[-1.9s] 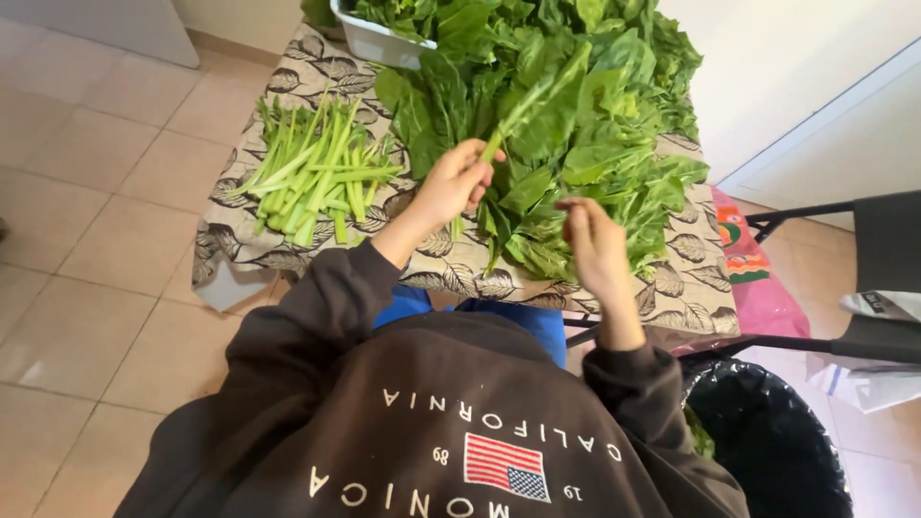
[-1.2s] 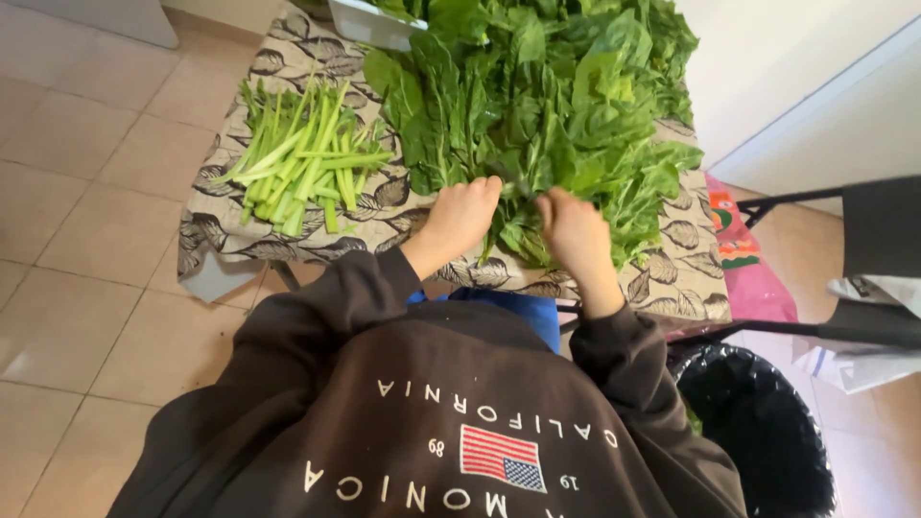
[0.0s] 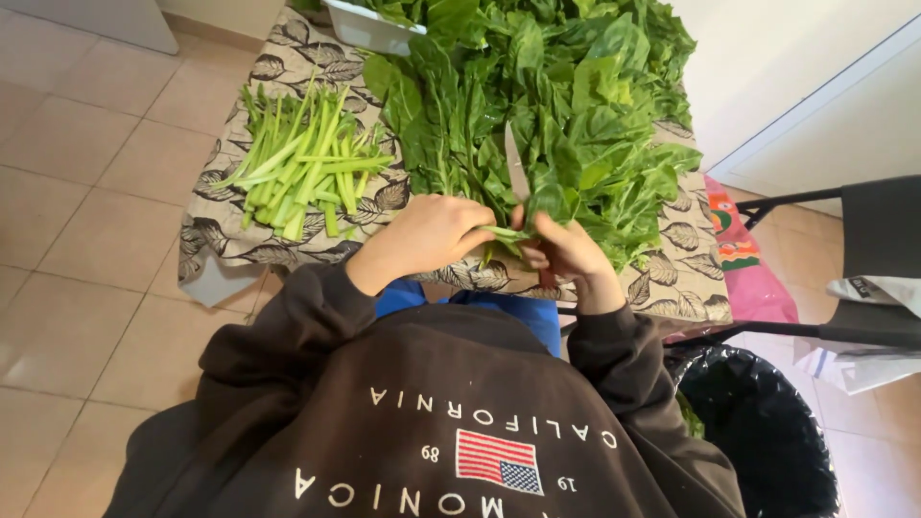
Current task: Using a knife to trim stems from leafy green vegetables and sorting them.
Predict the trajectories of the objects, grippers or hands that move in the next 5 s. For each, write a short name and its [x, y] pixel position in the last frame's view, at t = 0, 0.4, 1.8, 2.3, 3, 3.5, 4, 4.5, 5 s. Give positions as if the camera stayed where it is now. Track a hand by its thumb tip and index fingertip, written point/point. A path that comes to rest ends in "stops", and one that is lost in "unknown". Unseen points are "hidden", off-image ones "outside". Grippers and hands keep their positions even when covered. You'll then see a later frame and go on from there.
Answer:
red-handled knife: [518, 180] [494, 224] [585, 165] [523, 190] [557, 197] [579, 214] [594, 232] [583, 245] [627, 221]
green leaf with stalk: [504, 233] [487, 261] hidden hidden hidden hidden hidden hidden hidden
green leaf with stalk: [446, 165] [446, 165] [439, 138] [525, 158] [544, 178] [470, 181] [371, 137] hidden hidden
left hand: [486, 229]/[492, 222] [445, 241]/[451, 252] [448, 161]/[440, 165] [509, 168]/[503, 185] [517, 208]/[507, 221] [448, 206]/[447, 217] [389, 148]/[378, 130] [576, 196]/[582, 165] [565, 162]/[586, 146]
right hand: [542, 214]/[511, 220] [514, 257]/[516, 253] [576, 211]/[568, 183] [545, 218]/[541, 211] [563, 208]/[568, 214] [585, 213]/[594, 216] [604, 253]/[606, 239] [602, 269]/[601, 253] [637, 259]/[644, 244]

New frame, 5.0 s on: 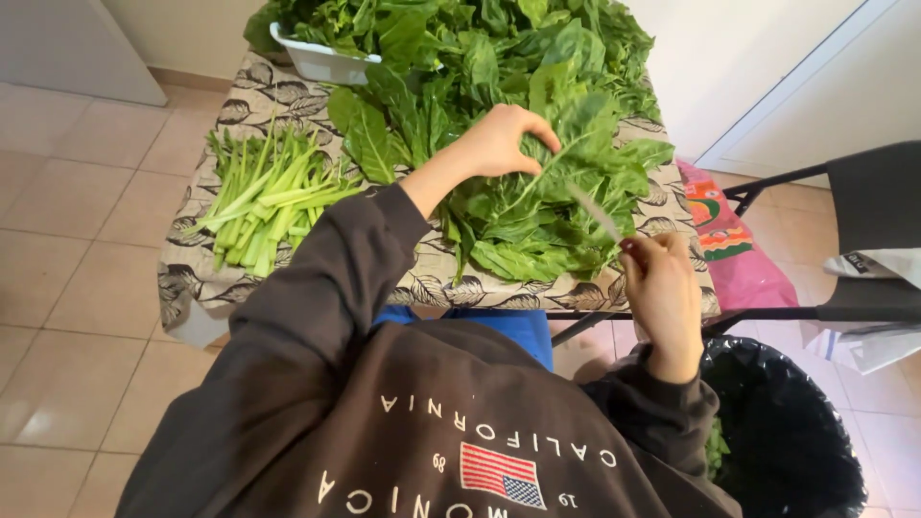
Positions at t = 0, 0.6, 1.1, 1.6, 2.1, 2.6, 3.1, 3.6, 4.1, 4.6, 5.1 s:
red-handled knife: [606, 223] [555, 209] [581, 220] [599, 190] [634, 171] [613, 111] [560, 162] [605, 197] [533, 206] [511, 245] hidden
green leaf with stalk: [561, 147] [576, 128] [554, 74] [522, 84] [500, 89] [450, 83] [498, 135] [573, 155] [513, 173] [503, 186] [496, 204]
left hand: [540, 170]/[559, 153] [538, 155]/[566, 127] [538, 98]/[550, 62] [534, 105]/[518, 51] [525, 96]/[505, 74] [464, 91]/[444, 57] [518, 143]/[496, 104] [525, 163]/[529, 108] [520, 233]/[516, 234] [491, 229]/[497, 230] [480, 235]/[474, 244]
right hand: [619, 259]/[625, 244] [563, 250]/[560, 213] [575, 257]/[580, 229] [580, 201]/[559, 192] [570, 200]/[598, 165] [578, 132]/[588, 126] [537, 188]/[543, 210] [587, 205]/[576, 205] [528, 206]/[516, 219] [509, 233]/[498, 213] [525, 250]/[518, 224]

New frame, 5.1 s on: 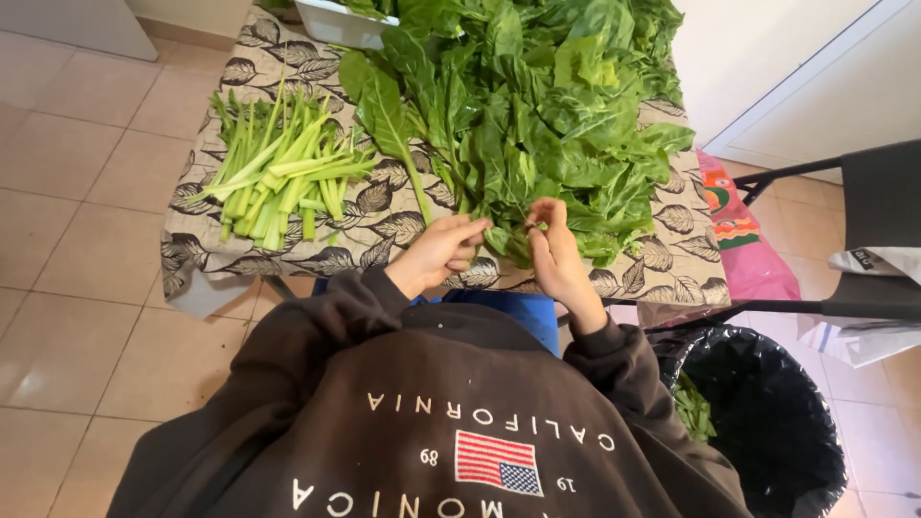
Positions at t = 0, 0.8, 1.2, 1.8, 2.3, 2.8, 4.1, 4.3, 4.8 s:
red-handled knife: hidden hidden hidden [527, 196] [525, 229] [549, 218] [525, 204] [569, 165] [578, 198]
green leaf with stalk: [504, 184] [494, 190] [494, 200] [273, 128] hidden hidden hidden hidden hidden
broad light-green leaf with stalk: [391, 127] [391, 127] [391, 127] [391, 127] [370, 127] [470, 126] [510, 170] [489, 224] [274, 84]
left hand: [486, 216]/[480, 225] [467, 224]/[467, 237] [467, 229]/[466, 243] [306, 142]/[284, 146] [413, 178]/[401, 181] [461, 173]/[479, 166] [463, 240]/[454, 240] [458, 249]/[451, 253] [280, 143]/[272, 141]
right hand: [533, 233]/[526, 206] [522, 233]/[519, 226] [535, 210]/[530, 204] [552, 212]/[542, 208] [543, 260]/[529, 230] [557, 226]/[558, 213] [547, 215]/[548, 212] [578, 179]/[579, 177] [600, 223]/[604, 214]

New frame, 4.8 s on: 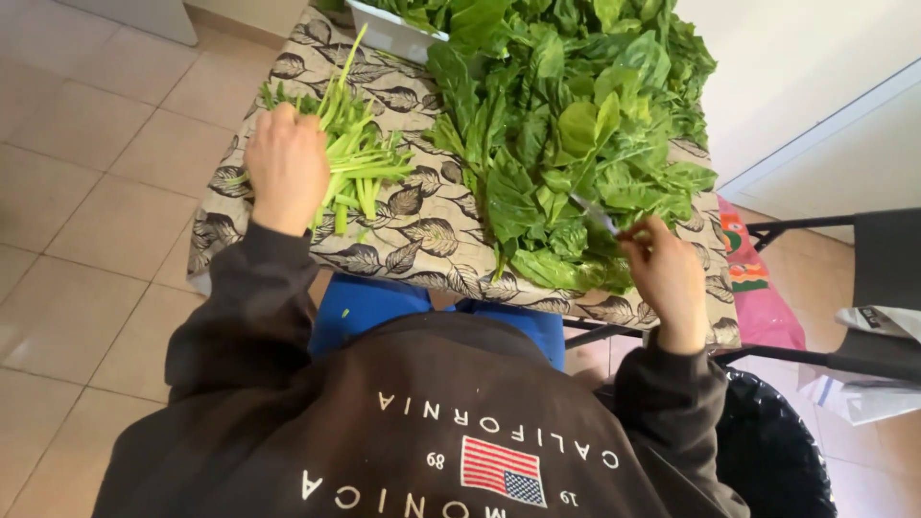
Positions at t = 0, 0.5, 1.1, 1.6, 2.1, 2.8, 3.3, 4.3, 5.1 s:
red-handled knife: [603, 220] [578, 238] [522, 235] [572, 231] [556, 238] [569, 238] [598, 279] [529, 242] hidden
green leaf with thick stalk: hidden hidden [451, 108] [454, 101] [454, 110] [481, 100] [462, 168] [529, 191] [526, 288]
left hand: [322, 136]/[315, 134] [479, 168]/[485, 161] [451, 150]/[453, 150] [461, 152]/[462, 119] [471, 155]/[475, 155] [498, 130]/[498, 127] [457, 160]/[456, 162] [511, 215]/[516, 205] [501, 293]/[484, 304]
right hand: [622, 247]/[627, 238] [603, 276]/[607, 257] [552, 264]/[554, 253] [582, 251]/[585, 240] [565, 258]/[569, 244] [574, 252]/[577, 242] [609, 295]/[607, 281] [544, 245]/[521, 250] [525, 287]/[525, 263]

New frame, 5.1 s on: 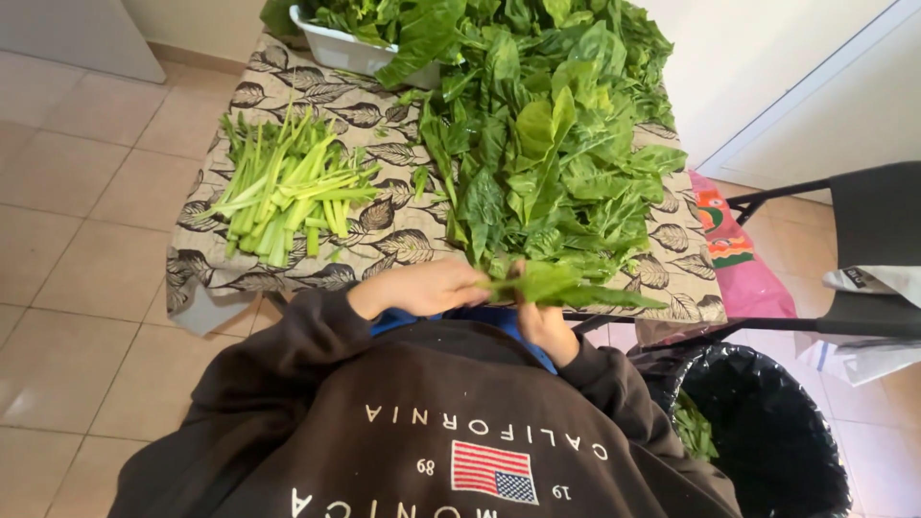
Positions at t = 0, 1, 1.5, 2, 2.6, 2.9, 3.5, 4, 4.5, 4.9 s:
red-handled knife: hidden hidden [490, 248] [525, 184] [505, 205] [512, 199] [576, 161] [619, 157] [630, 205] [530, 249]
large heap of green leaves: [561, 127] [561, 127] [561, 127] [561, 127] [561, 127] [561, 127] [564, 129] [583, 128] [576, 136] [578, 134]
green leaf with thick stalk: [511, 285] [287, 148] hidden hidden hidden hidden hidden hidden hidden hidden
small green leaf with stalk: hidden hidden [442, 141] [464, 101] [483, 176] [466, 198] hidden hidden hidden hidden
left hand: [484, 292]/[469, 305] [334, 179]/[296, 143] [462, 179]/[444, 178] [438, 136]/[445, 142] [474, 197]/[468, 197] [460, 202]/[452, 204] [502, 243]/[489, 191] [548, 240]/[538, 191] [517, 168]/[463, 145] [515, 142]/[489, 126]
right hand: [511, 284]/[509, 260] [580, 146]/[571, 211] [521, 274]/[502, 247] [536, 229]/[536, 191] [525, 226]/[512, 202] [539, 224]/[525, 208] [565, 178]/[577, 153] [605, 180]/[612, 146] [595, 225]/[617, 179] [539, 265]/[530, 248]

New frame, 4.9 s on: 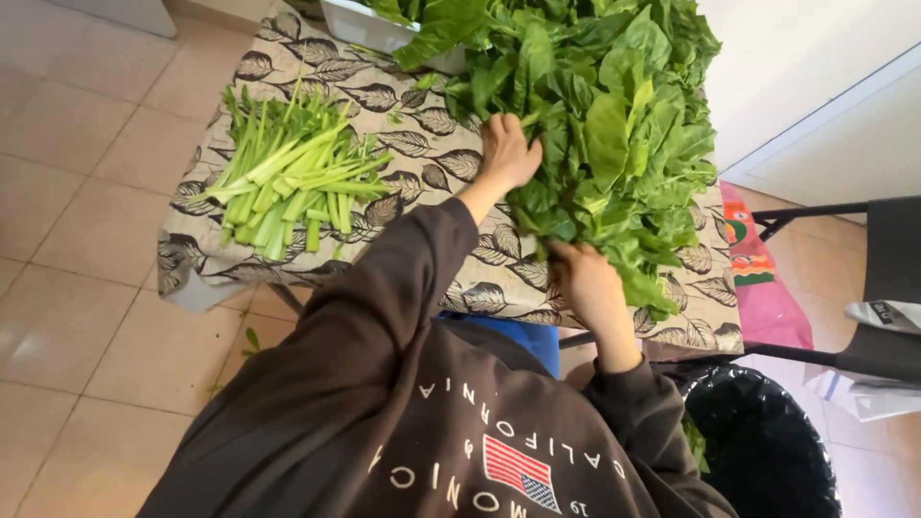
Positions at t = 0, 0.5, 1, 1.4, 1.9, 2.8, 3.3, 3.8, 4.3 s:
red-handled knife: [550, 252] [570, 266] [543, 239] [532, 229] hidden hidden hidden hidden hidden
bunch of cut green stems: [289, 168] [289, 168] [289, 168] [297, 164] [335, 153] [744, 281] outside outside outside
left hand: [540, 139]/[514, 121] [528, 147]/[506, 119] [280, 96]/[267, 107] [306, 115]/[276, 146] [358, 154]/[357, 164] [644, 358]/[693, 256] outside [583, 509]/[596, 484] [594, 493]/[586, 491]
right hand: [556, 268]/[548, 249] [580, 283]/[574, 260] [550, 274]/[548, 257] [413, 234]/[429, 208] [339, 148]/[371, 160] [659, 293]/[687, 285] outside outside outside

